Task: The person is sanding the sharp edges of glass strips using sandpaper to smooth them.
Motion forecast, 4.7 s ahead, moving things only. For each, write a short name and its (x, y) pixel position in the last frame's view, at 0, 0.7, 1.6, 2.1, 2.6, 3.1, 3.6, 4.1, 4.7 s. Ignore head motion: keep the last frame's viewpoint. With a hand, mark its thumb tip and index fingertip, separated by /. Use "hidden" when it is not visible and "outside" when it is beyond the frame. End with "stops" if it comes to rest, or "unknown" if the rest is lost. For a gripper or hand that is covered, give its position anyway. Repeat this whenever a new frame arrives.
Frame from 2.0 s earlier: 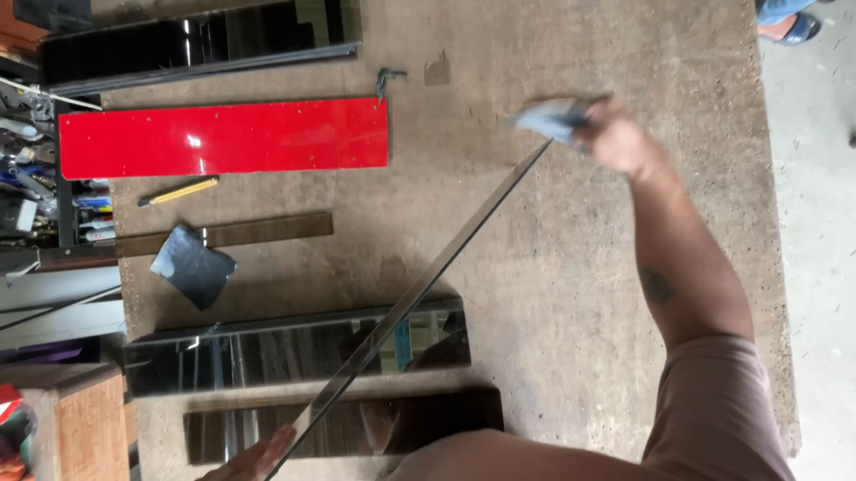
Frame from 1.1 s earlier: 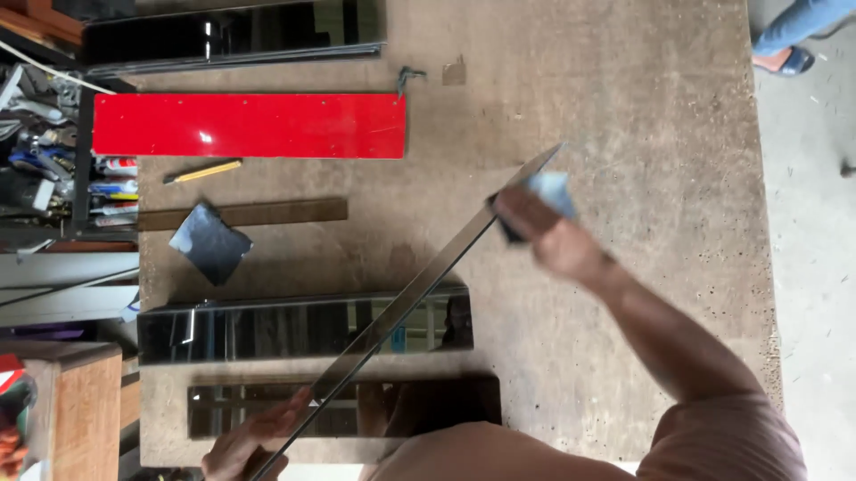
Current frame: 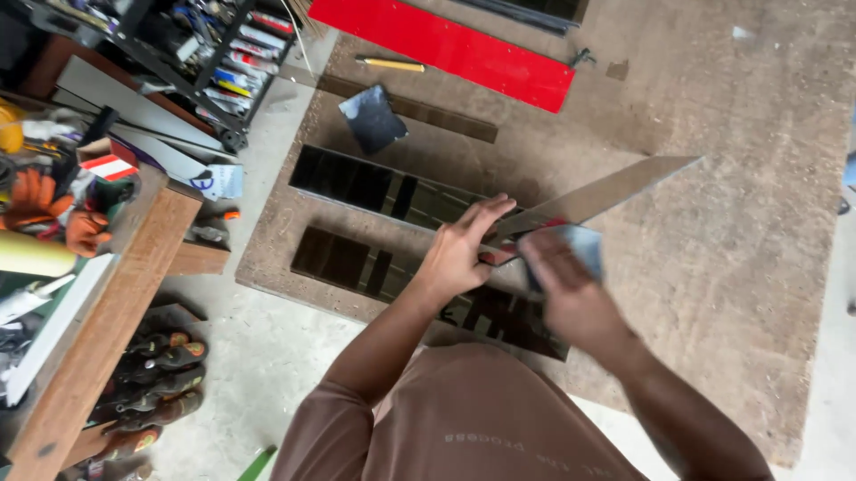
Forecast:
tinted glass strip: (588, 200) (591, 203) (602, 189) (566, 219) (615, 180) (590, 190) (565, 178) (540, 173) (534, 191)
gray-blue sandpaper pad: (563, 257) (558, 268) (553, 253) (633, 209) (555, 219) (669, 171) (736, 133) (700, 236) (682, 240)
left hand: (487, 264)/(515, 208) (490, 266)/(520, 208) (510, 230)/(531, 224) (527, 227)/(541, 219) (523, 218)/(521, 228) (497, 233)/(527, 215) (484, 233)/(495, 205) (464, 224)/(472, 197) (457, 235)/(464, 207)
right hand: (562, 280)/(529, 240) (548, 294)/(512, 249) (549, 296)/(524, 242) (606, 228)/(580, 186) (552, 245)/(527, 205) (653, 187)/(651, 151) (737, 169)/(747, 119) (687, 202)/(692, 188) (661, 120)/(656, 131)

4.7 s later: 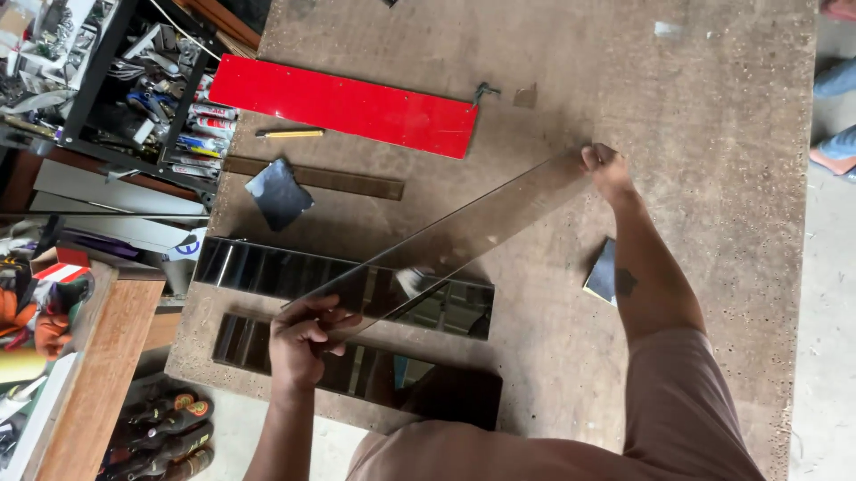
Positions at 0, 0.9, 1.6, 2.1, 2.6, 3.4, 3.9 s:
tinted glass strip: (448, 244) (349, 284) (327, 283) (304, 289) (325, 289) stops
left hand: (320, 338)/(334, 300) (198, 235)/(213, 248) (197, 241)/(187, 228) (181, 262)/(186, 226) (245, 301)/(278, 258) (180, 242)/(192, 241) (235, 324)/(221, 306)
right hand: (578, 147)/(578, 156) (522, 291)/(516, 309) (491, 285)/(495, 316) (443, 302)/(479, 281) (395, 339)/(380, 273) (475, 315)/(506, 317) (450, 402)/(511, 396)

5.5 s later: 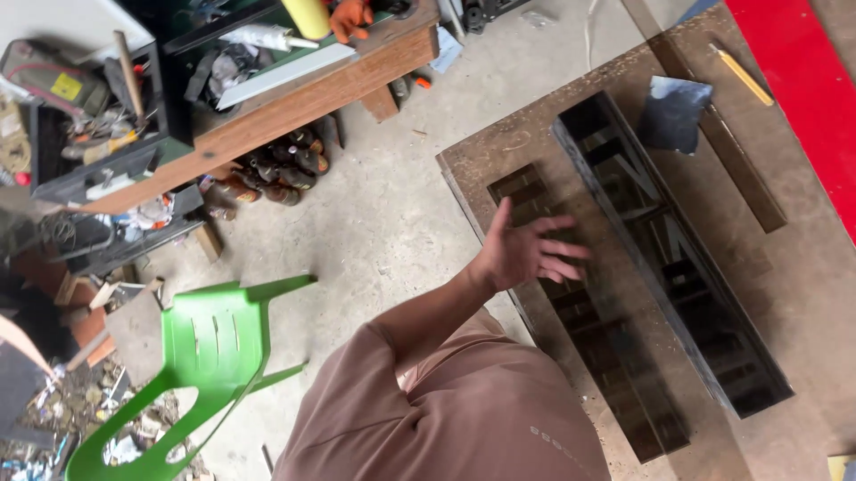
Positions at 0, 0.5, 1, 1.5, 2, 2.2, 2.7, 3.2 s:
tinted glass strip: (649, 374) (778, 432) (759, 401) (766, 355) (738, 327) (827, 352) outside outside
gray-blue sandpaper pad: (843, 469) (843, 469) (843, 469) (843, 469) outside (854, 479) outside outside
left hand: (506, 198)/(575, 223) (666, 299)/(721, 337) (629, 324)/(637, 345) (598, 287)/(597, 292) (650, 275)/(627, 271) (748, 286)/(733, 301) (848, 349)/(826, 357) outside/(816, 373)

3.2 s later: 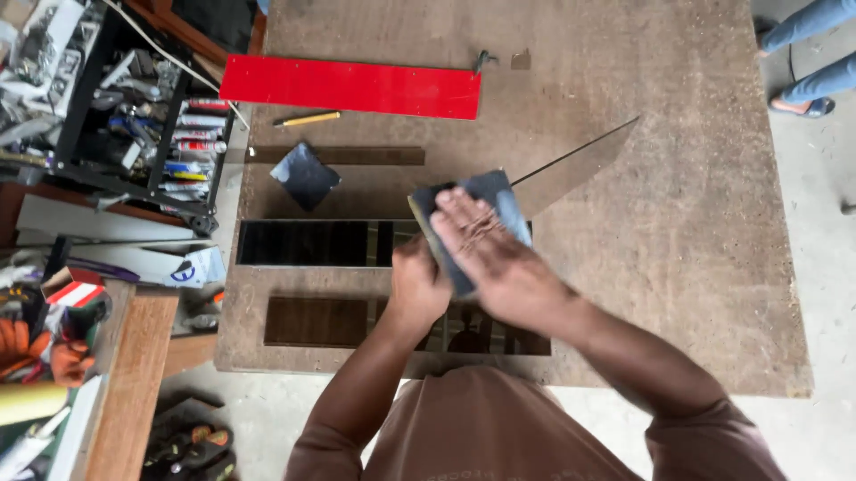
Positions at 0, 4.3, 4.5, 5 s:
tinted glass strip: (542, 186) (508, 236) (535, 205) (556, 200)
gray-blue sandpaper pad: (471, 230) (668, 138) (629, 169) (593, 220)
left hand: (458, 234)/(447, 249) (393, 335)/(394, 307) (429, 289)/(426, 269) (459, 264)/(466, 218)
right hand: (478, 240)/(446, 198) (656, 157)/(638, 144) (627, 192)/(597, 158) (598, 249)/(573, 210)

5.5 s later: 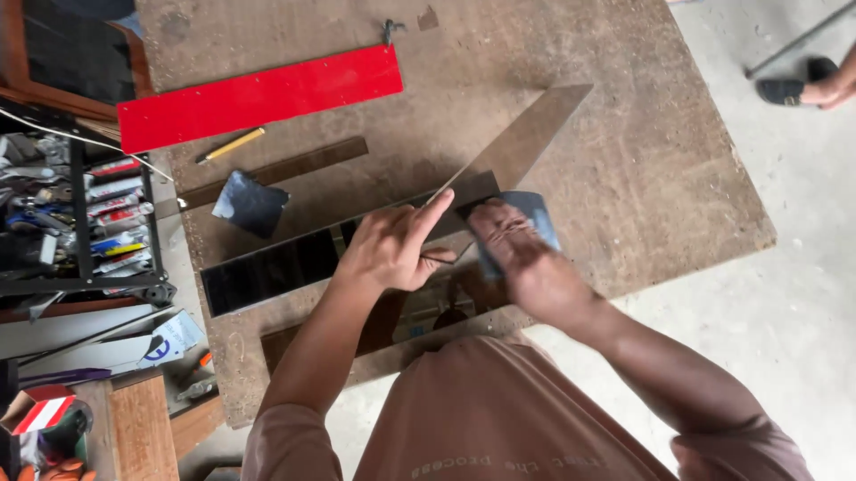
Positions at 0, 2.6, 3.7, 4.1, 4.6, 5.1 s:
tinted glass strip: (502, 166) (447, 152) (445, 161) (452, 158) (461, 129) (439, 106)
gray-blue sandpaper pad: (511, 234) (567, 130) (450, 253) (457, 252) (548, 193) (395, 153)
left hand: (445, 247)/(449, 186) (343, 229)/(355, 263) (343, 281)/(377, 274) (381, 295)/(402, 247) (378, 236)/(399, 204) (361, 210)/(373, 221)
right hand: (509, 266)/(488, 226) (595, 112)/(552, 111) (460, 238)/(443, 241) (465, 233)/(446, 241) (557, 168)/(522, 157) (409, 187)/(353, 162)

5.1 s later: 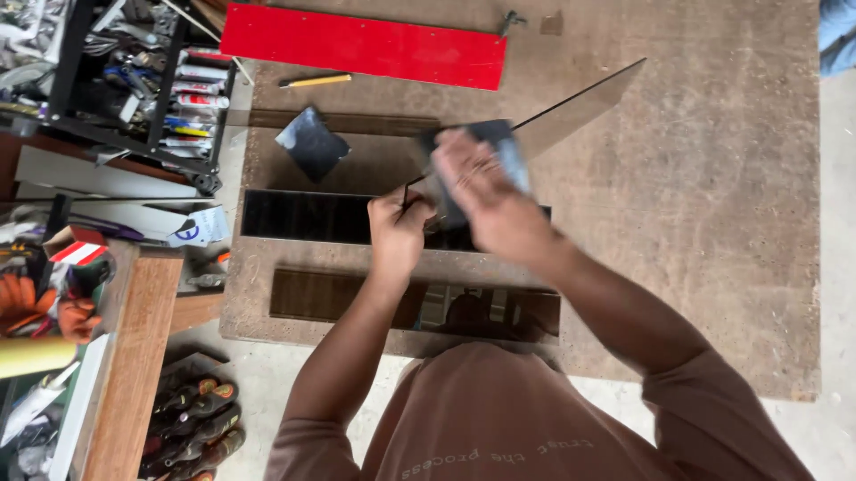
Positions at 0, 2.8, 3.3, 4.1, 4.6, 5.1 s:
tinted glass strip: (538, 134) hidden hidden (580, 143) (576, 162) (532, 157)
gray-blue sandpaper pad: (475, 168) (678, 27) (668, 60) (658, 123) (542, 238) (552, 230)
right hand: (474, 204)/(432, 163) (675, 76)/(663, 62) (697, 82)/(646, 61) (632, 141)/(609, 107) (542, 251)/(506, 210) (573, 268)/(545, 208)

